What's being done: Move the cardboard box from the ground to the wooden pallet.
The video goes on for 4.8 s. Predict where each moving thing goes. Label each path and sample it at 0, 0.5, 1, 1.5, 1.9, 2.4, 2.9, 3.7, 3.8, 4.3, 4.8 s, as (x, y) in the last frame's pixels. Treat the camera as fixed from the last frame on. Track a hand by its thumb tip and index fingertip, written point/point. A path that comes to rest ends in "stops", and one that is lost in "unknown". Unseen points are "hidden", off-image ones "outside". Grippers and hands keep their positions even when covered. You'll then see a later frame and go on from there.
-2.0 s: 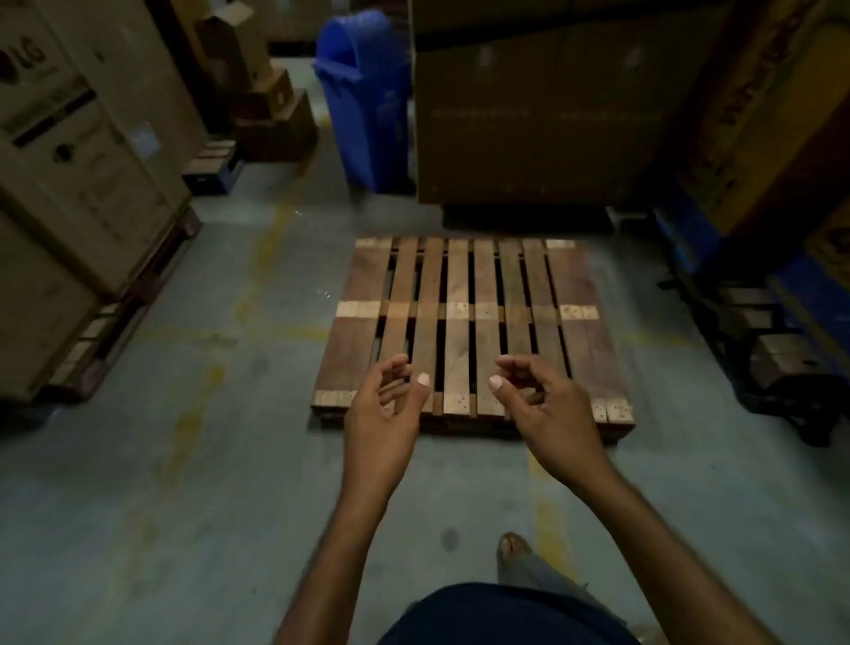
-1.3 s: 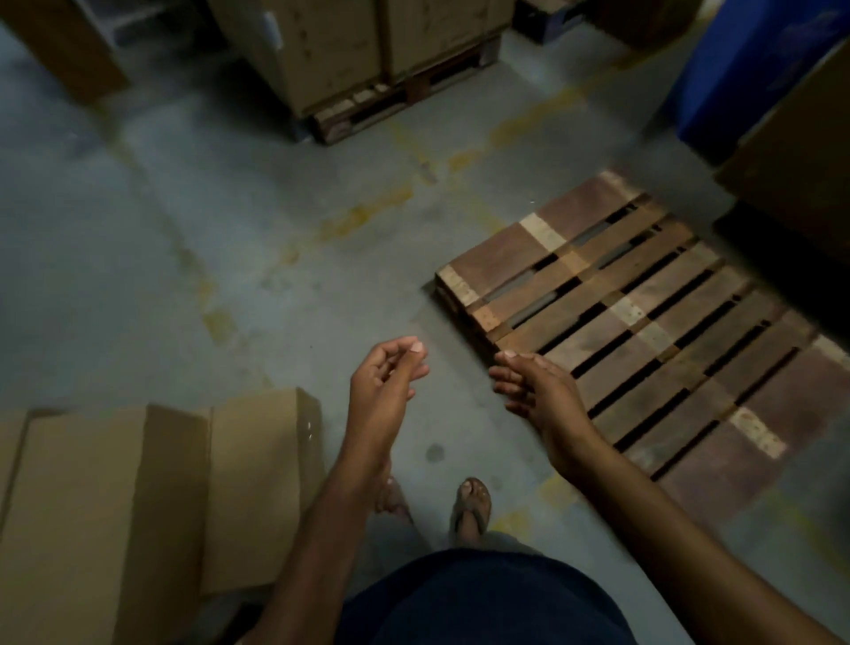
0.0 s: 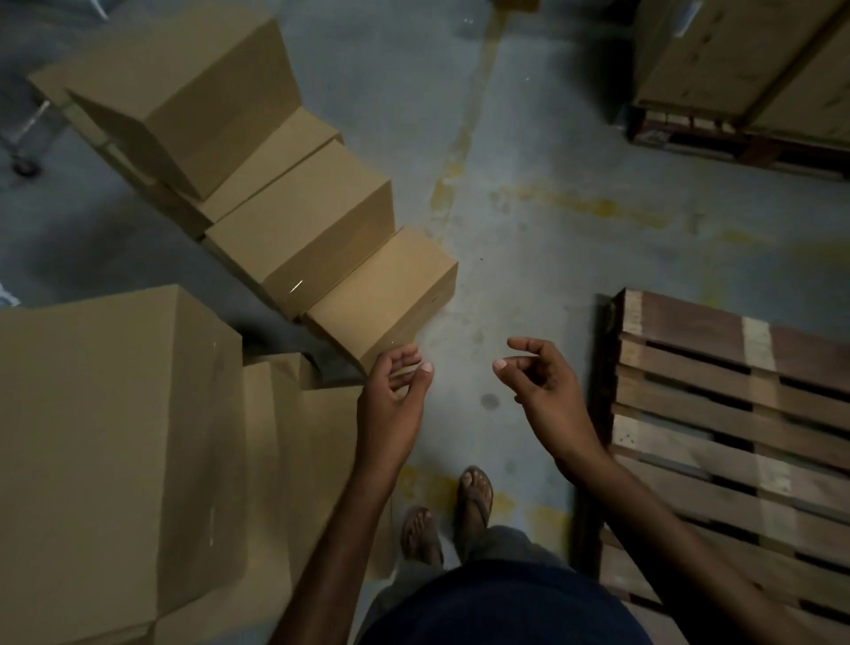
taped brown cardboard box: (113, 459) (113, 459) (113, 459) (113, 459) (105, 452) (139, 450) (150, 454) (63, 519) (71, 516) (102, 509) (172, 494)
left hand: (426, 365)/(418, 349) (402, 470)/(396, 451) outside outside outside outside/(13, 617) (30, 638)/(57, 609) outside outside outside outside/(44, 627)
right hand: (501, 360)/(509, 341) (482, 487)/(490, 461) (316, 641)/(326, 603) (63, 636)/(112, 576) (122, 604)/(159, 525) (191, 585)/(205, 524) (176, 588)/(211, 529) outside/(95, 560) outside/(104, 560) (102, 636)/(155, 566) (184, 546)/(225, 533)

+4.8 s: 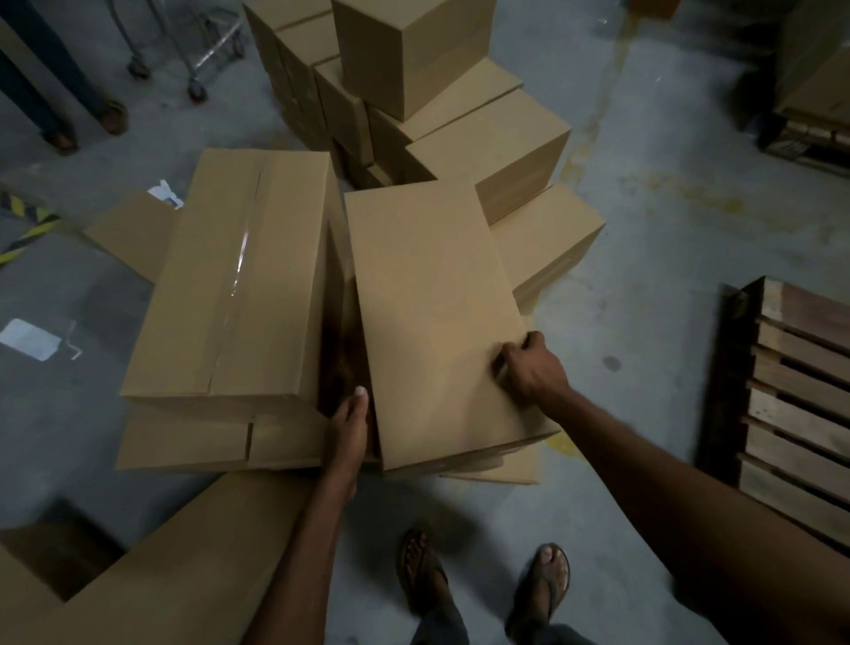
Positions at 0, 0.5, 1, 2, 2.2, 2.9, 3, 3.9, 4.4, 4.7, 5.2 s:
taped brown cardboard box: (441, 326) (469, 308) (558, 218) (604, 232) (637, 263) outside outside outside outside outside outside
left hand: (364, 390)/(368, 394) (401, 343)/(401, 320) (554, 274)/(453, 225) (597, 216)/(500, 192) (631, 261)/(537, 194) outside outside outside outside outside outside
right hand: (505, 343)/(522, 347) (548, 313)/(544, 340) (682, 278)/(633, 301) (810, 236)/(745, 242) outside/(780, 219) outside outside outside outside outside outside

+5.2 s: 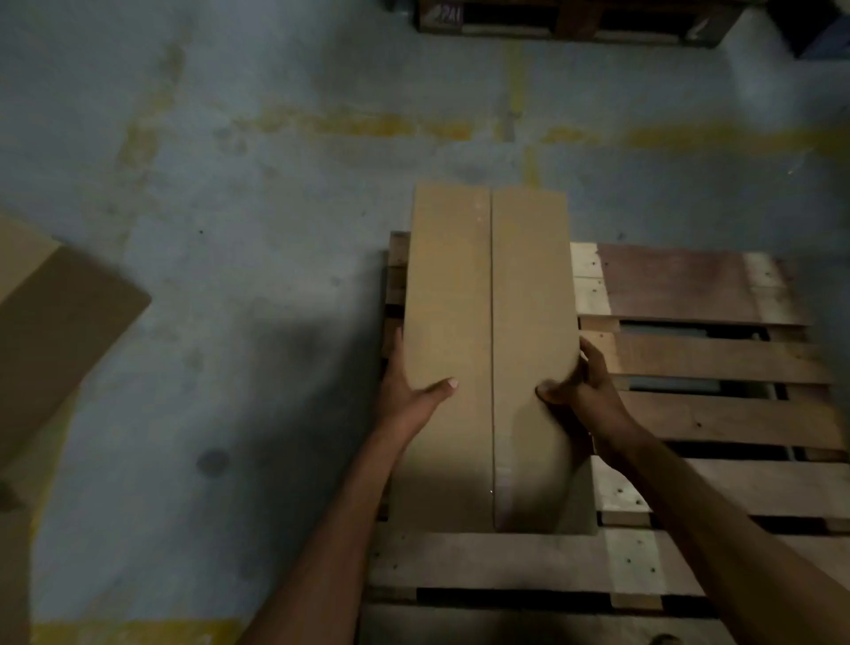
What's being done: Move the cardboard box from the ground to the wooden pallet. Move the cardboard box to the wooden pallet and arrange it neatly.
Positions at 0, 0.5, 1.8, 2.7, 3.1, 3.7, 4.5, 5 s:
left hand: (459, 386)/(401, 333) (445, 383)/(389, 334) (441, 409)/(391, 358) outside unknown
right hand: (543, 393)/(567, 339) (531, 389)/(557, 333) (529, 417)/(562, 363) unknown

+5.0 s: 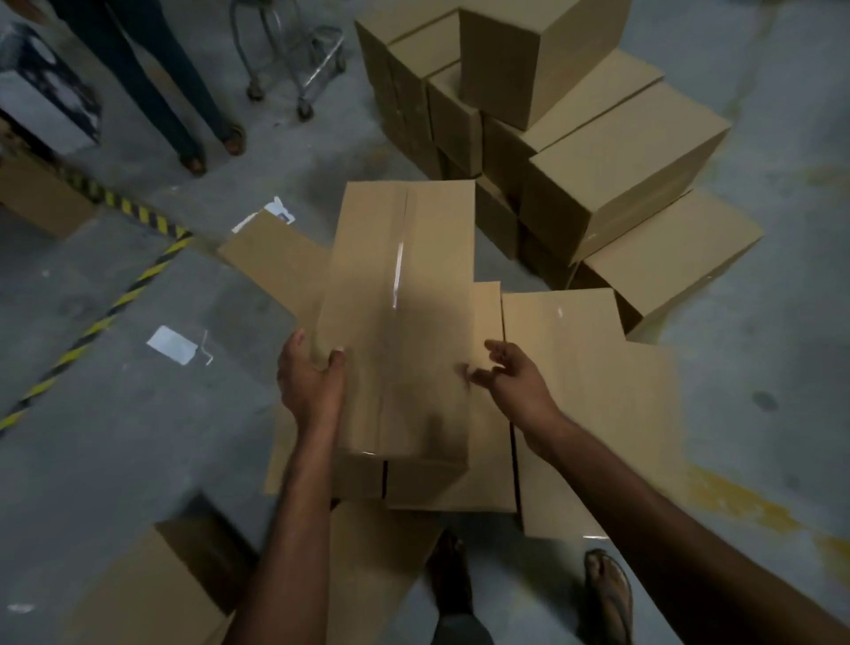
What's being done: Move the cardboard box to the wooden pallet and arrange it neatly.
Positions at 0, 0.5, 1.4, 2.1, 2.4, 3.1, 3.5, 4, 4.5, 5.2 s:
taped brown cardboard box: (396, 319) (406, 323) outside outside hidden hidden hidden outside outside outside
left hand: (338, 353)/(303, 336) (342, 329)/(339, 335) (838, 529)/(824, 393) unknown
right hand: (468, 368)/(486, 341) (436, 341)/(467, 316) outside unknown

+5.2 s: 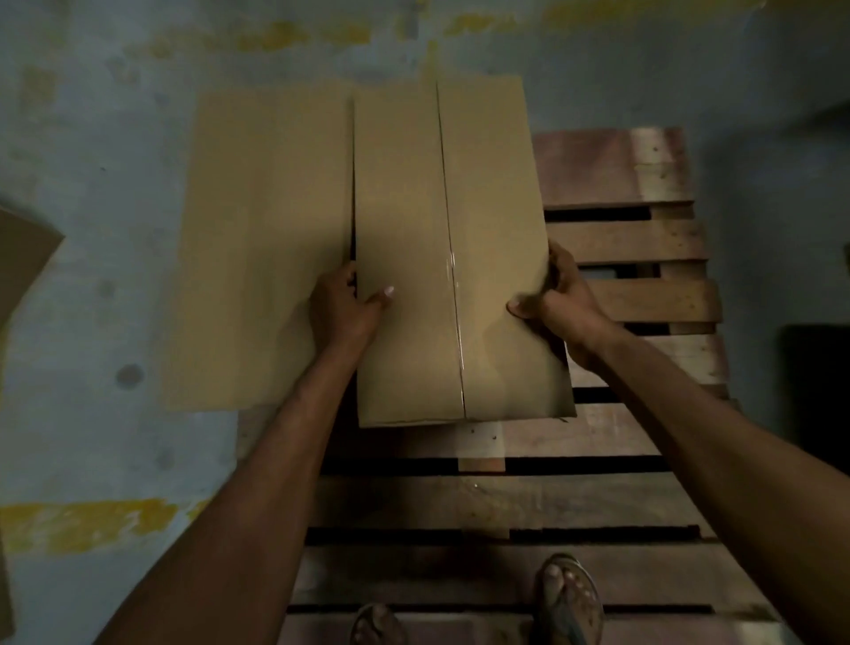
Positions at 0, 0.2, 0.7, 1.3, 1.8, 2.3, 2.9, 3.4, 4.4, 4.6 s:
left hand: (394, 292)/(372, 271) (384, 289)/(356, 265) (371, 432)/(355, 356) (362, 417)/(352, 357) (346, 416)/(349, 359) (348, 422)/(350, 358) (362, 423)/(363, 372) (301, 462)/(308, 396) unknown
right hand: (515, 308)/(539, 244) (505, 311)/(525, 250) (441, 431)/(482, 334) (457, 411)/(469, 325) (436, 422)/(409, 344) (422, 421)/(408, 355) (463, 352)/(495, 305) (484, 508)/(494, 444) unknown

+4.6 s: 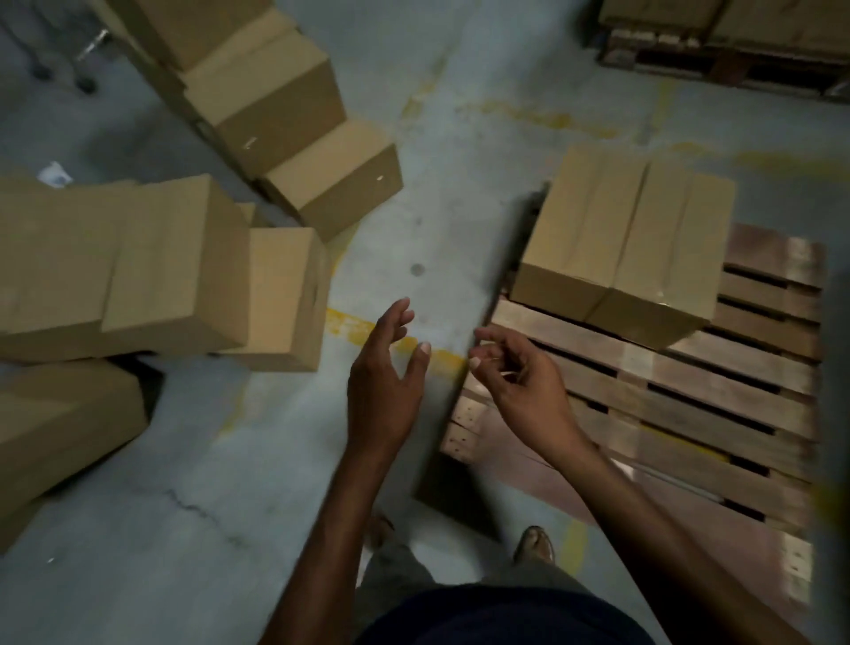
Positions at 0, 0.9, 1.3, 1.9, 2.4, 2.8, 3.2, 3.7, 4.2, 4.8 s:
taped brown cardboard box: (173, 266) (173, 266) (173, 266) (177, 262) (187, 255) (175, 220) (171, 176) (203, 162) (405, 332) (726, 475)
left hand: (423, 348)/(407, 302) (86, 241)/(79, 235) (63, 241)/(68, 244) (110, 254)/(107, 264) (110, 230)/(114, 239) (91, 179)/(99, 183) (57, 167)/(52, 130) (70, 176)/(57, 106) (254, 304)/(290, 213) (666, 403)/(680, 316)
right hand: (478, 362)/(474, 336) (142, 208)/(151, 217) (131, 218)/(131, 227) (164, 253)/(190, 243) (180, 243)/(196, 235) (155, 201)/(177, 188) (139, 189)/(173, 136) (114, 233)/(185, 164) (295, 445)/(428, 417) (802, 643)/outside

